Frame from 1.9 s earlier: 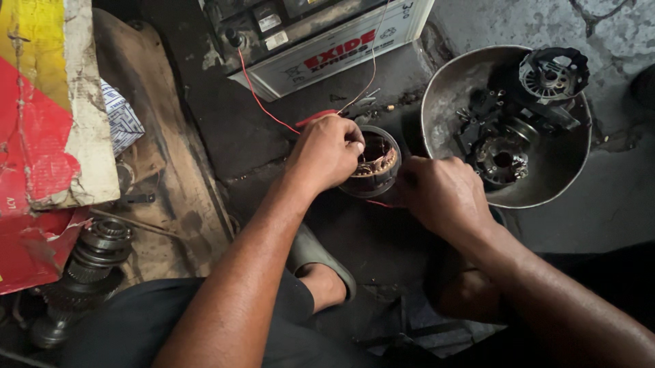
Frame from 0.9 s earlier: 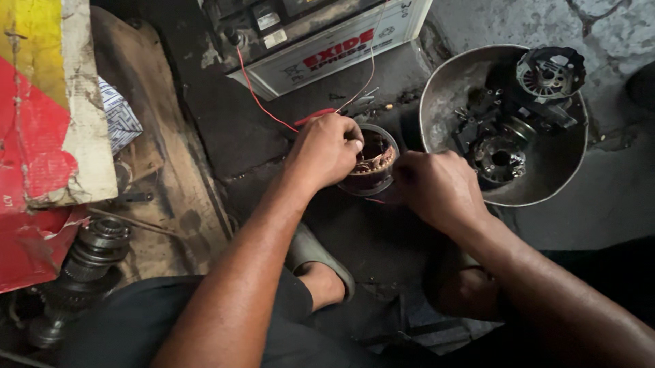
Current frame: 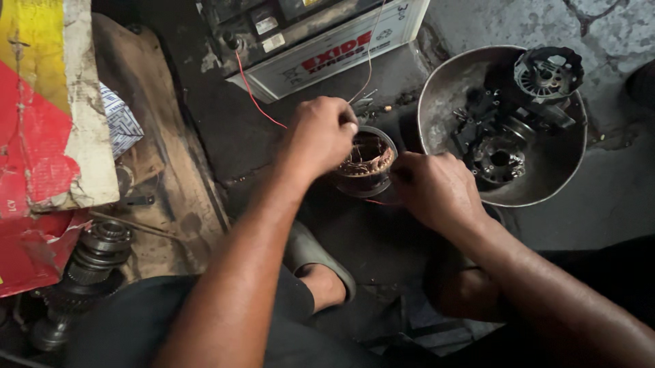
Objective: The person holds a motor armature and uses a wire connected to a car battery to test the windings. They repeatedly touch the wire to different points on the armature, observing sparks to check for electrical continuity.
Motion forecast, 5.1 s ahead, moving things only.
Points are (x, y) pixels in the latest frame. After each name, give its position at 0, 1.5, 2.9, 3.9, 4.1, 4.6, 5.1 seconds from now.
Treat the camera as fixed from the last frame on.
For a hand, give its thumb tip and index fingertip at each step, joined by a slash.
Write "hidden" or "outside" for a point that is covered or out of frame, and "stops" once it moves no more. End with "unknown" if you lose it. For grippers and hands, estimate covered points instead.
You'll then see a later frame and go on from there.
red wire: (274, 121) (279, 122) (272, 117) (238, 120) (240, 123) (248, 117) (250, 108)
thin whitish wire: (369, 71) (376, 71) (363, 73) (355, 68) (352, 69) (358, 68) (348, 77)
left hand: (353, 125)/(352, 121) (376, 142)/(374, 139) (339, 134)/(340, 130) (327, 96)/(329, 94) (323, 92)/(331, 93) (339, 88)/(341, 83) (326, 109)/(327, 116)
right hand: (394, 176)/(397, 170) (390, 185)/(392, 171) (388, 176)/(389, 164) (333, 125)/(332, 119) (337, 128)/(330, 113) (344, 115)/(339, 117) (464, 58)/(450, 65)

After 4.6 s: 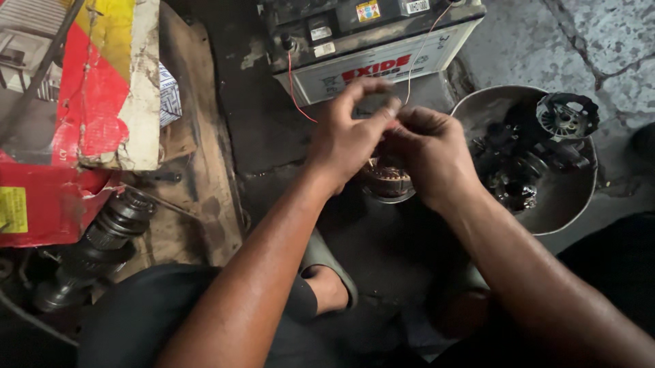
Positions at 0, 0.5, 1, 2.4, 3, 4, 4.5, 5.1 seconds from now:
thin whitish wire: (409, 82) (396, 89) (433, 101) (435, 98) (439, 96) (441, 98) (443, 96) (448, 96)
left hand: (393, 95)/(392, 93) (365, 117)/(364, 123) (366, 150)/(367, 147) (379, 157)/(377, 157) stops
right hand: (387, 122)/(381, 123) (505, 87)/(492, 91) (560, 86)/(541, 88) (424, 187)/(425, 183) (424, 192)/(427, 187) (429, 185)/(432, 179) (426, 183)/(430, 181) (421, 191)/(422, 186)

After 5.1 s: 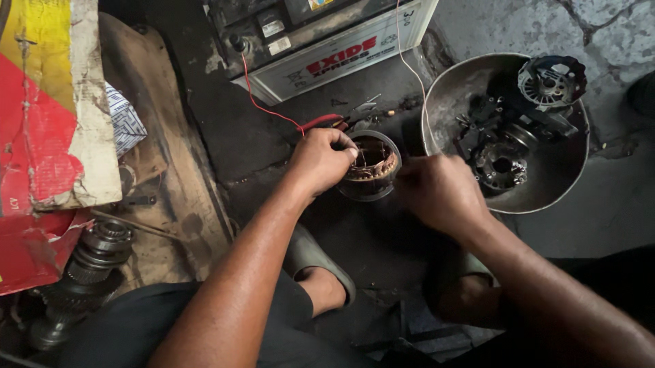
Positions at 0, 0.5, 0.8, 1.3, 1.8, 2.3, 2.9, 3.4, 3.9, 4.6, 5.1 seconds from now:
left hand: (355, 151)/(354, 152) (355, 150)/(354, 151) (356, 151)/(354, 152) (353, 150)/(351, 149) (357, 142)/(360, 144) (362, 152)/(360, 150) (363, 152)/(362, 150) (364, 152)/(363, 150) (364, 152)/(364, 149) (364, 147)/(362, 146) (378, 137)/(374, 137)

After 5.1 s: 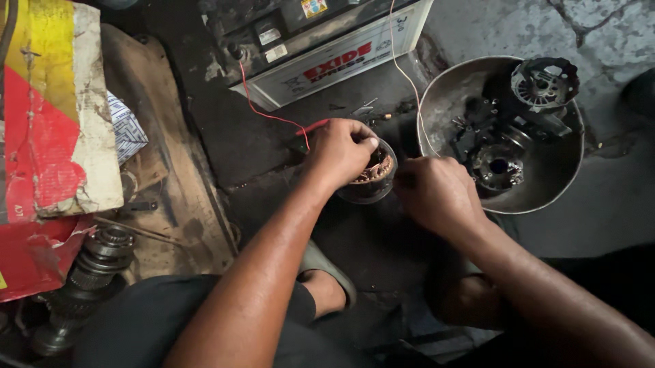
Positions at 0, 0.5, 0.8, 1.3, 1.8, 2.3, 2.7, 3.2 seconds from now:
right hand: (399, 180)/(401, 180) (396, 182)/(398, 178) (399, 177)/(403, 172) (398, 179)/(401, 175) (397, 182)/(398, 177) (398, 185)/(405, 184) (395, 194)/(398, 190) (392, 189)/(394, 183)

